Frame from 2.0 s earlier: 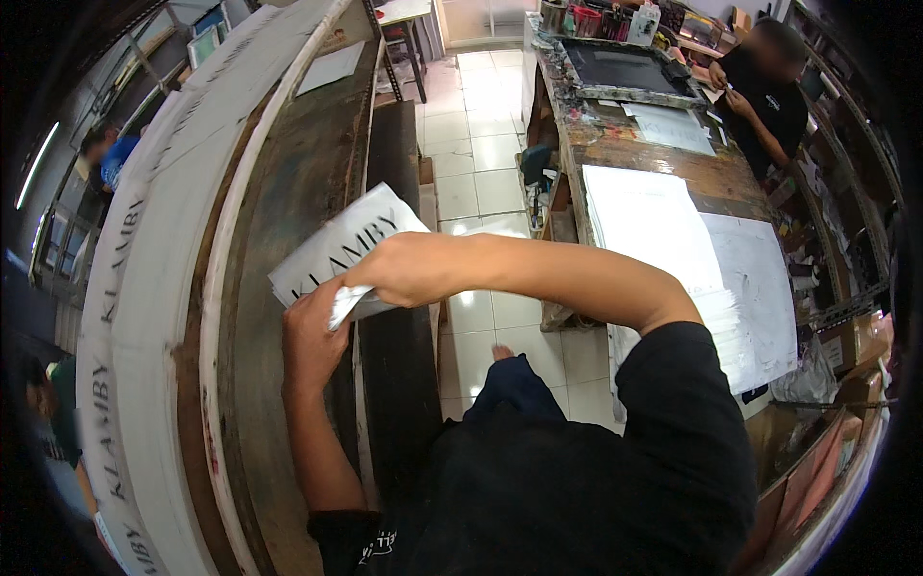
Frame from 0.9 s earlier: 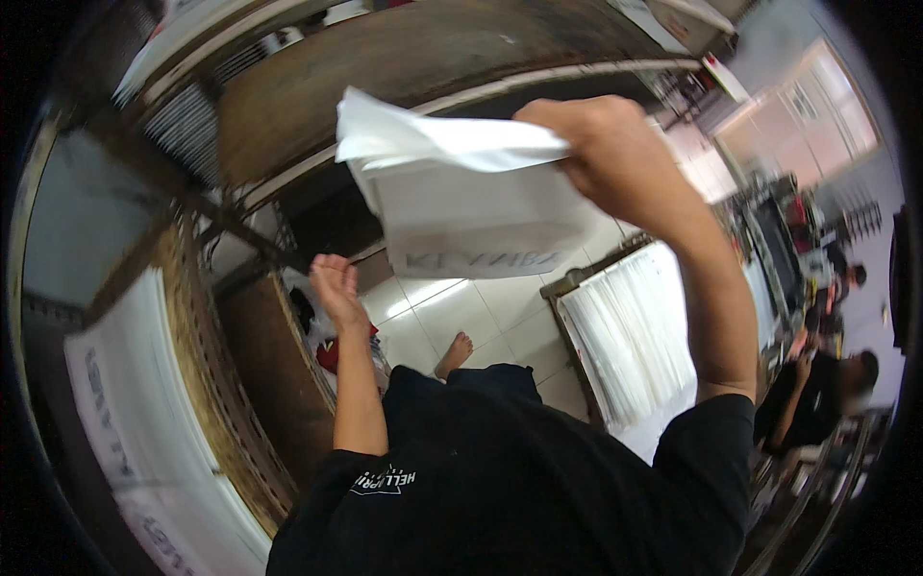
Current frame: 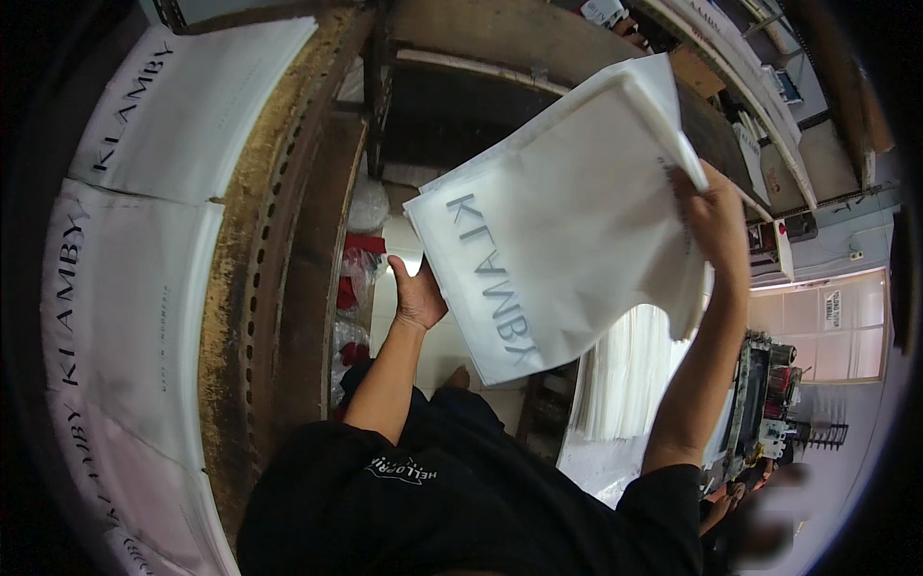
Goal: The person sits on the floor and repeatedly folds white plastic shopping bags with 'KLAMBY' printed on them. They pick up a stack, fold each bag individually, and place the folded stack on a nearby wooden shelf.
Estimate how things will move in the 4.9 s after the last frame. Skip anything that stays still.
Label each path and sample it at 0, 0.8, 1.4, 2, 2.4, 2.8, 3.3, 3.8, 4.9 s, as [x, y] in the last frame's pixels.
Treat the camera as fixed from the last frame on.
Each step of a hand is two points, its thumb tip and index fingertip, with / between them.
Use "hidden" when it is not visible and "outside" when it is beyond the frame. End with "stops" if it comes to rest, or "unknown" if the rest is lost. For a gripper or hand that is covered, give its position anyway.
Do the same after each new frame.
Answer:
stack of white KLAMBY plastic bags: [560, 223] [465, 319] [462, 320] [462, 320] [465, 319] [465, 319] [485, 294] [537, 288] [542, 289]
left hand: [392, 255]/[443, 237] [416, 306]/[411, 304] [438, 311]/[416, 293] [443, 313]/[433, 299] [446, 311]/[437, 295] [446, 311]/[439, 300] [461, 298]/[458, 290] [493, 304]/[497, 286] [497, 318]/[491, 308]
right hand: [679, 179]/[677, 176] [521, 310]/[518, 312] [502, 325]/[502, 324] [504, 324]/[506, 323] [504, 321]/[504, 323] [502, 319]/[502, 322] [534, 295]/[532, 291] [611, 307]/[615, 290] [620, 310]/[627, 295]

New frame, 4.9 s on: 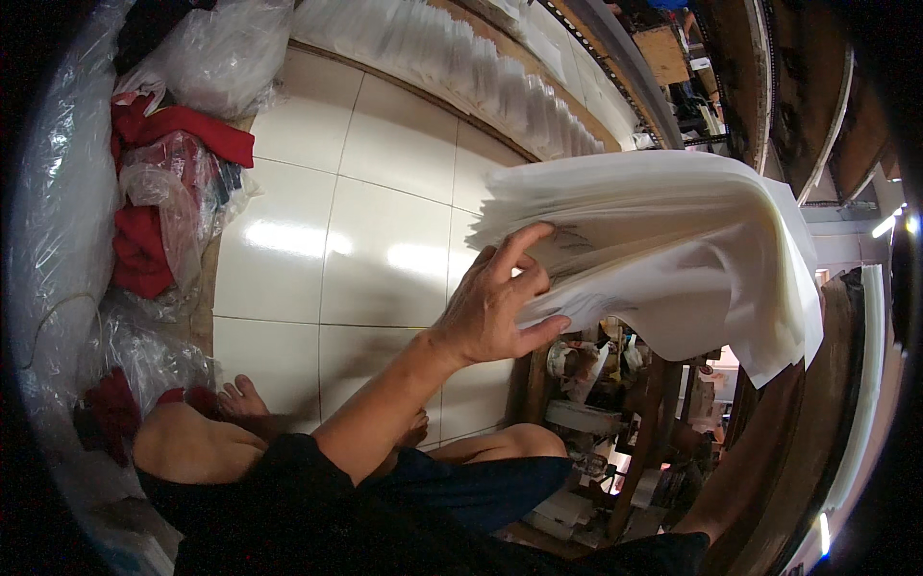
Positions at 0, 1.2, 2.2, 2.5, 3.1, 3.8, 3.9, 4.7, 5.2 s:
stack of white KLAMBY plastic bags: [663, 252] [619, 287] [547, 301] [387, 312] [392, 315] [382, 310] [366, 309] [351, 311] [401, 271]
left hand: [560, 324]/[538, 295] [382, 229]/[442, 229] [417, 275]/[411, 242] [330, 301]/[303, 267] [336, 301]/[286, 256] [315, 277]/[280, 277] [315, 277]/[282, 283] [344, 307]/[317, 286] [384, 300]/[362, 271]
right hand: [786, 299]/[789, 272] [773, 286]/[767, 272] [674, 297]/[671, 285] [471, 323]/[469, 327] [460, 329]/[456, 322] [449, 334]/[456, 324] [427, 339]/[438, 324] [383, 316]/[401, 292] [441, 314]/[446, 290]

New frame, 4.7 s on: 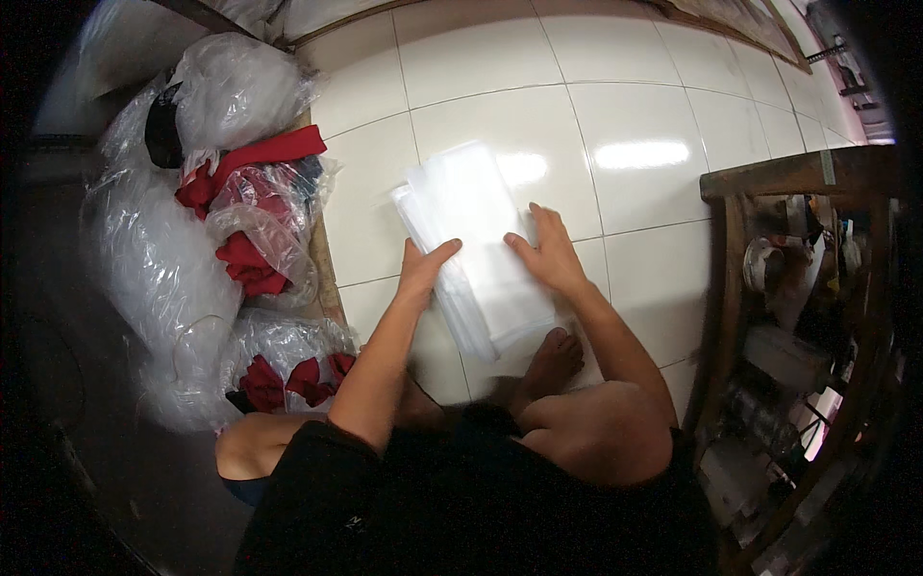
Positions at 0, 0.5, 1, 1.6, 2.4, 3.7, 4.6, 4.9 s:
stack of white KLAMBY plastic bags: [473, 245] [491, 187] [534, 204] [556, 188] [546, 183] [556, 240] [557, 201] [567, 210]
left hand: [460, 243]/[438, 228] [477, 228]/[447, 202] [519, 251]/[471, 195] [508, 238]/[471, 186] [528, 251]/[459, 160] [526, 246]/[472, 177] [512, 211]/[468, 157] [516, 204]/[509, 177]
right hand: [508, 241]/[528, 206] [561, 226]/[565, 192] [581, 283]/[615, 123] [432, 290]/[424, 140] [440, 333]/[421, 158] [391, 184]/outside [597, 280]/[687, 95] [556, 312]/[599, 254]

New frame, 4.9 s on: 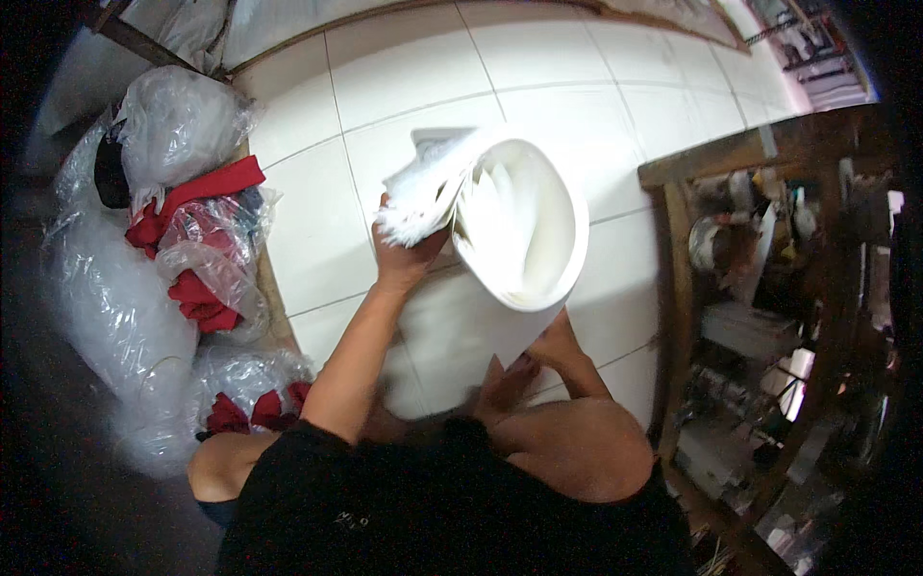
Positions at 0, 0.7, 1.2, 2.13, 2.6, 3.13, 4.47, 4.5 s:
stack of white KLAMBY plastic bags: [495, 216] [432, 233] [438, 234] [471, 231] stops
left hand: [443, 217]/[433, 192] [381, 200]/[371, 192] [382, 207]/[361, 199] [362, 195]/[345, 187] [378, 215]/[340, 175] [369, 197]/[340, 178] [381, 193]/[353, 179] [378, 190]/[353, 179]
right hand: [498, 316]/[533, 254] [503, 224]/[516, 211] [462, 254]/[461, 248] [562, 235]/[578, 232] [564, 240]/[582, 232] [569, 240]/[581, 237] [553, 249]/[559, 241] [554, 250]/[559, 241]

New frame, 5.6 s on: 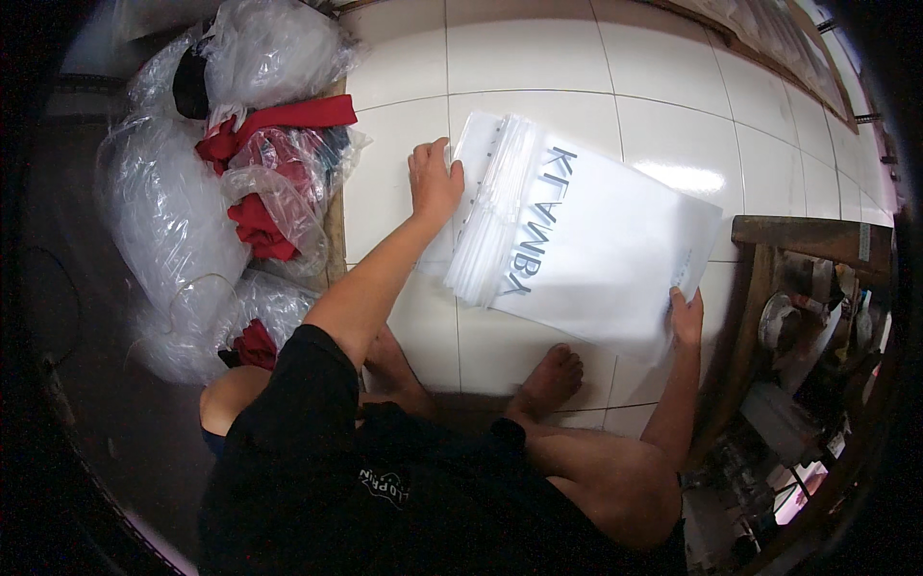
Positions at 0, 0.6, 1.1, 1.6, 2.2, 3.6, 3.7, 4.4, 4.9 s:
stack of white KLAMBY plastic bags: [577, 238] [585, 242] [589, 244] [596, 246] [597, 249] [598, 248] [599, 246] [551, 225] [548, 222]
left hand: [456, 160]/[446, 146] [529, 212]/[493, 191] [541, 211]/[508, 193] [534, 211]/[521, 204] [580, 222]/[533, 155] [542, 222]/[508, 191] [545, 221]/[512, 192] [471, 188]/[441, 163] [469, 197]/[434, 164]
right hand: [673, 291]/[685, 276] [682, 295]/[691, 278] [683, 299]/[694, 287] [689, 300]/[700, 296] [686, 299]/[705, 295] [682, 293]/[701, 292] [682, 295]/[701, 293] [637, 267]/[661, 253] [632, 266]/[655, 260]

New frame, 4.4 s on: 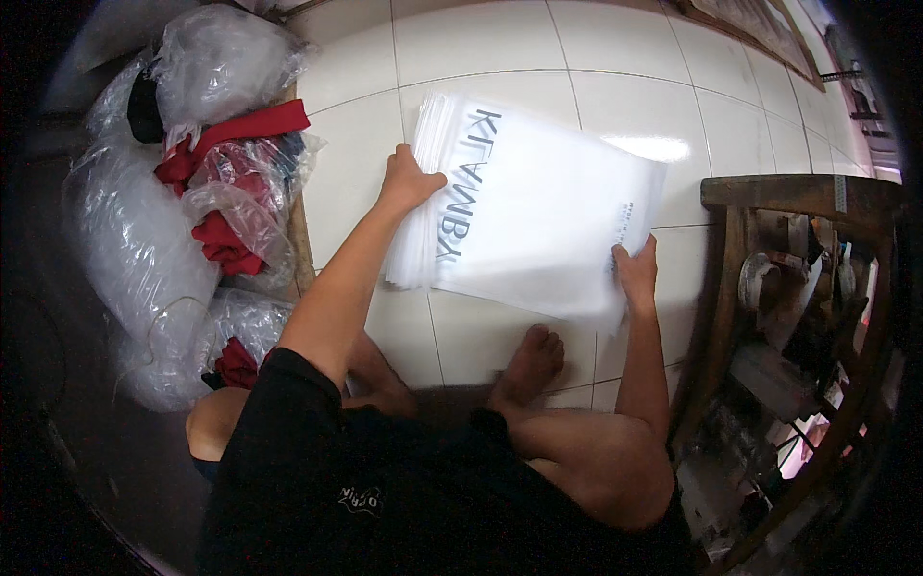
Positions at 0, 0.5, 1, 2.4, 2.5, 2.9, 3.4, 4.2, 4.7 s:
stack of white KLAMBY plastic bags: [526, 213] [523, 210] [531, 216] [551, 157] [544, 176] [552, 191] [531, 228] [497, 221] [488, 223]
left hand: [441, 182]/[408, 158] [440, 191]/[400, 160] [443, 179]/[409, 165] [441, 151]/[418, 133] [448, 168]/[421, 144] [425, 143]/[418, 126] [450, 185]/[443, 175] [447, 193]/[445, 191] [479, 204]/[463, 191]
right hand: [617, 249]/[640, 233] [612, 248]/[635, 240] [622, 237]/[615, 235] [658, 252]/[672, 240] [636, 252]/[651, 241] [673, 245]/[677, 233] [623, 248]/[621, 240] [572, 241]/[591, 216] [522, 229]/[546, 201]

